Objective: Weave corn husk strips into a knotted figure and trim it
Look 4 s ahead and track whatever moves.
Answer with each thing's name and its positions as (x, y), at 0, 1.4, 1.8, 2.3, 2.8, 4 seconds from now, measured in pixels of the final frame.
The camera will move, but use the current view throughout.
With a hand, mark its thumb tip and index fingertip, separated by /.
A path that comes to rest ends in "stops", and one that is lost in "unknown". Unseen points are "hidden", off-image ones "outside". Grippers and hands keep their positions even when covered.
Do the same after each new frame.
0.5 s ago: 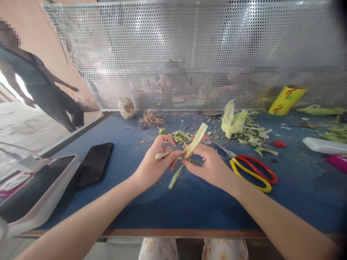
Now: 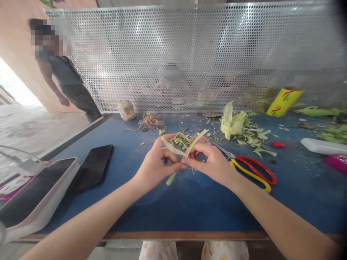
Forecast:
knotted pale green corn husk strips: (185, 155) (182, 153) (183, 155) (176, 154) (179, 152) (182, 154)
left hand: (186, 165)/(175, 138) (183, 154)/(182, 154) (183, 154)/(185, 158) (179, 150)/(179, 151) (182, 156)/(181, 154) (180, 159)/(182, 155)
right hand: (185, 161)/(186, 160) (182, 157)/(180, 154) (181, 157)/(191, 149) (186, 168)/(175, 168) (181, 165)/(177, 167) (184, 151)/(183, 151)

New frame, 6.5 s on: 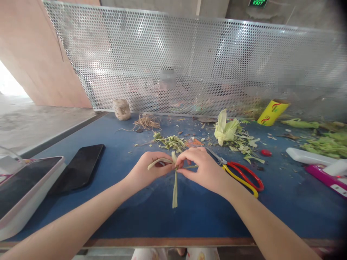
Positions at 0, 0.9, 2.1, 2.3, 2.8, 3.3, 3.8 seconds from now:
knotted pale green corn husk strips: (176, 165) (172, 169) (173, 175) (174, 175) (179, 175) stops
left hand: (177, 167)/(176, 170) (180, 178)/(174, 175) (185, 178)/(174, 184) (182, 178)/(176, 185) (180, 175)/(182, 178) (182, 185)/(181, 175) (183, 186)/(180, 180)
right hand: (179, 170)/(178, 169) (177, 168)/(172, 168) (177, 178)/(176, 179) (180, 175)/(173, 178) (188, 170)/(179, 177) (188, 172)/(180, 176) (188, 175)/(181, 180)

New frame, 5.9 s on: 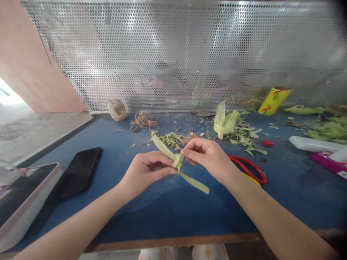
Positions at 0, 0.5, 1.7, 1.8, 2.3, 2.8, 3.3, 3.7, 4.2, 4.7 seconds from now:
knotted pale green corn husk strips: (178, 162) (176, 159) (174, 158) (172, 159) (171, 162) (171, 158) (167, 161) (172, 162) (175, 154) (180, 150)
left hand: (175, 173)/(176, 169) (176, 171)/(175, 168) (178, 165)/(177, 153) (178, 166)/(178, 159) (180, 168)/(177, 169) (175, 162)/(174, 160) (172, 161)/(171, 149) (172, 157)/(164, 158) (170, 154)/(165, 164) (174, 158)/(168, 165)
right hand: (181, 152)/(184, 155) (175, 168)/(171, 154) (178, 156)/(176, 145) (177, 158)/(175, 144) (175, 161)/(171, 146) (174, 168)/(177, 170) (173, 171)/(171, 157) (169, 171)/(173, 175) (175, 157)/(177, 159) (177, 152)/(181, 154)

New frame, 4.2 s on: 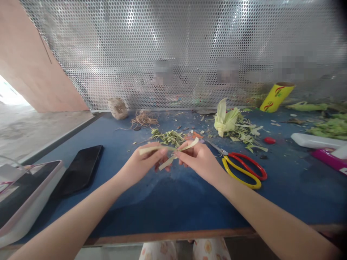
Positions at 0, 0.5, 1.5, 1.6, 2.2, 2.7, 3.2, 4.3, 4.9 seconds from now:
knotted pale green corn husk strips: (175, 152) (179, 147) (172, 150) (171, 153) (171, 159) (170, 159) (169, 153) (170, 151) (174, 151)
left hand: (170, 151)/(165, 161) (174, 155)/(168, 162) (172, 156)/(176, 156) (176, 159)/(177, 156) (176, 163)/(174, 162) (175, 163)/(176, 161) (172, 159)/(170, 155) (167, 147)/(175, 146) (166, 149)/(173, 143)
right hand: (175, 154)/(177, 156) (177, 150)/(181, 151) (176, 152)/(169, 150) (175, 153)/(168, 152) (177, 158)/(172, 160) (178, 155)/(177, 158) (171, 166)/(176, 169) (174, 154)/(172, 148) (174, 151)/(176, 154)

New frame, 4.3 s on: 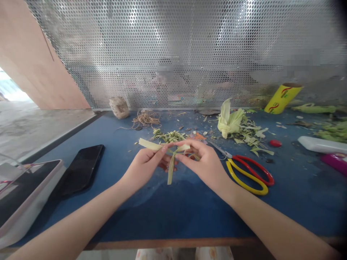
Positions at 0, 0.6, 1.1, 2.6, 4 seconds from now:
left hand: (170, 148)/(178, 148) (169, 151)/(176, 145) (172, 159)/(176, 148) (177, 164)/(175, 151) (173, 158)/(175, 154)
right hand: (177, 157)/(175, 150) (178, 153)/(180, 157) (179, 151)/(181, 153) (175, 161)/(173, 159) (179, 155)/(171, 158)

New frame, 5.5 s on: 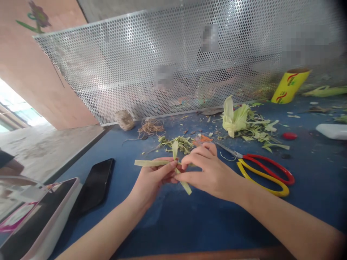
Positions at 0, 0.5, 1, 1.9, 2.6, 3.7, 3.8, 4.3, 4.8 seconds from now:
knotted pale green corn husk strips: (175, 165) (179, 161) (175, 162) (180, 166) (178, 167) (183, 176) (182, 176) (180, 181) (190, 177)
left hand: (177, 163)/(177, 161) (180, 167)/(177, 163) (179, 165)/(175, 162) (184, 175)/(185, 175) (182, 167)/(183, 179) (194, 186)/(196, 186) (194, 186)/(196, 185) (195, 186)/(196, 197) (194, 183)/(199, 186)
right hand: (185, 177)/(178, 181) (185, 161)/(185, 164) (191, 163)/(179, 153) (185, 168)/(187, 169) (187, 170)/(183, 170) (183, 178)/(174, 171) (184, 178)/(176, 172) (184, 177)/(178, 181) (194, 174)/(176, 171)

